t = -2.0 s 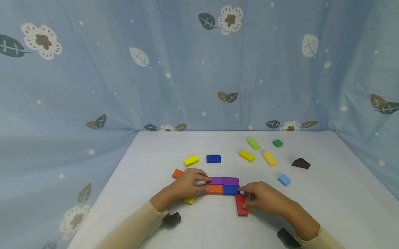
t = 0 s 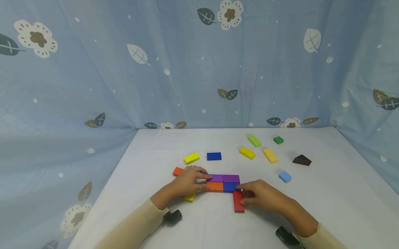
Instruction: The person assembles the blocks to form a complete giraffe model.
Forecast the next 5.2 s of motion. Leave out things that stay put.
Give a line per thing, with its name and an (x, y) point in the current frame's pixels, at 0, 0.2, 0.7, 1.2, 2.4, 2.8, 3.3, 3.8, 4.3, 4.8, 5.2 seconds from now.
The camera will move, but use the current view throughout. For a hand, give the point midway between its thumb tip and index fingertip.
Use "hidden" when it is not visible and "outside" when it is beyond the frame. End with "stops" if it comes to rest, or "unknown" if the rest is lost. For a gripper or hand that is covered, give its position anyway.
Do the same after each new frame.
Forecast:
coral orange rectangular block: (179, 172) (179, 172) (179, 172) (179, 172) (179, 172) (179, 172) (179, 172) (179, 172) (181, 174) (183, 172) (196, 181)

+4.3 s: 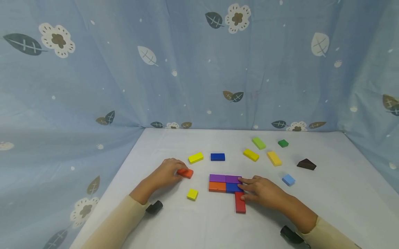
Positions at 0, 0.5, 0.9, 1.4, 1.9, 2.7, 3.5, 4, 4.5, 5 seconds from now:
coral orange rectangular block: (185, 172) (187, 170) (199, 179) (212, 202) (212, 206) (211, 203) (211, 201) stops
left hand: (183, 176) (187, 174) (202, 183) (214, 207) (214, 212) (210, 207) (212, 207) stops

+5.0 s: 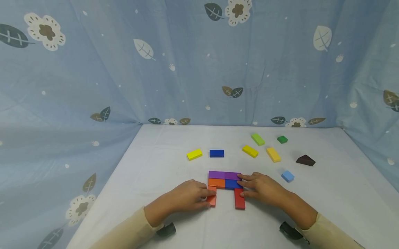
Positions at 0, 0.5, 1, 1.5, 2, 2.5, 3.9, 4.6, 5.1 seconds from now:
small yellow square block: hidden hidden hidden (191, 195) (191, 195) (191, 192) (196, 209) (210, 219) (224, 222)
left hand: (212, 203) (212, 199) (209, 188) (209, 185) (196, 188) (188, 194) (193, 213) (208, 223) (222, 227)

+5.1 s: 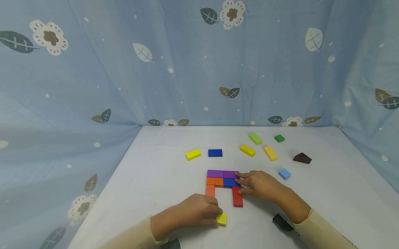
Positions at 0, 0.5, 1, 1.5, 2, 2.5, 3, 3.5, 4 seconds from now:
small yellow square block: (221, 219) (227, 217) (235, 216) (239, 213) stops
left hand: (220, 223) (225, 224) (233, 223) (237, 221) (238, 218) stops

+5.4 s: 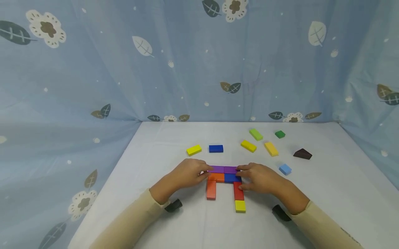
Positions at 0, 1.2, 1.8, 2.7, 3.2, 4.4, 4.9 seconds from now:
small light blue block: (285, 169) (285, 169) (285, 169) (285, 169) (286, 168) (283, 170) (272, 170)
right hand: (236, 185) (238, 180) (246, 178) (271, 175) (283, 170) (283, 174) (273, 172)

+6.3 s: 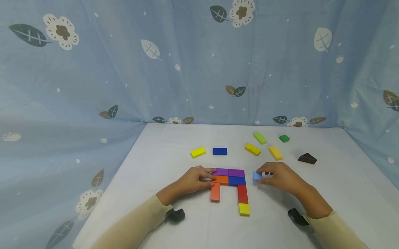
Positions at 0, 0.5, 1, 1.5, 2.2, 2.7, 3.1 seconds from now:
small light blue block: (257, 176) (245, 181) (236, 187) (229, 194) (226, 204) (223, 206) (219, 207)
right hand: (257, 181) (244, 185) (235, 192) (228, 199) (225, 209) (224, 212) (220, 213)

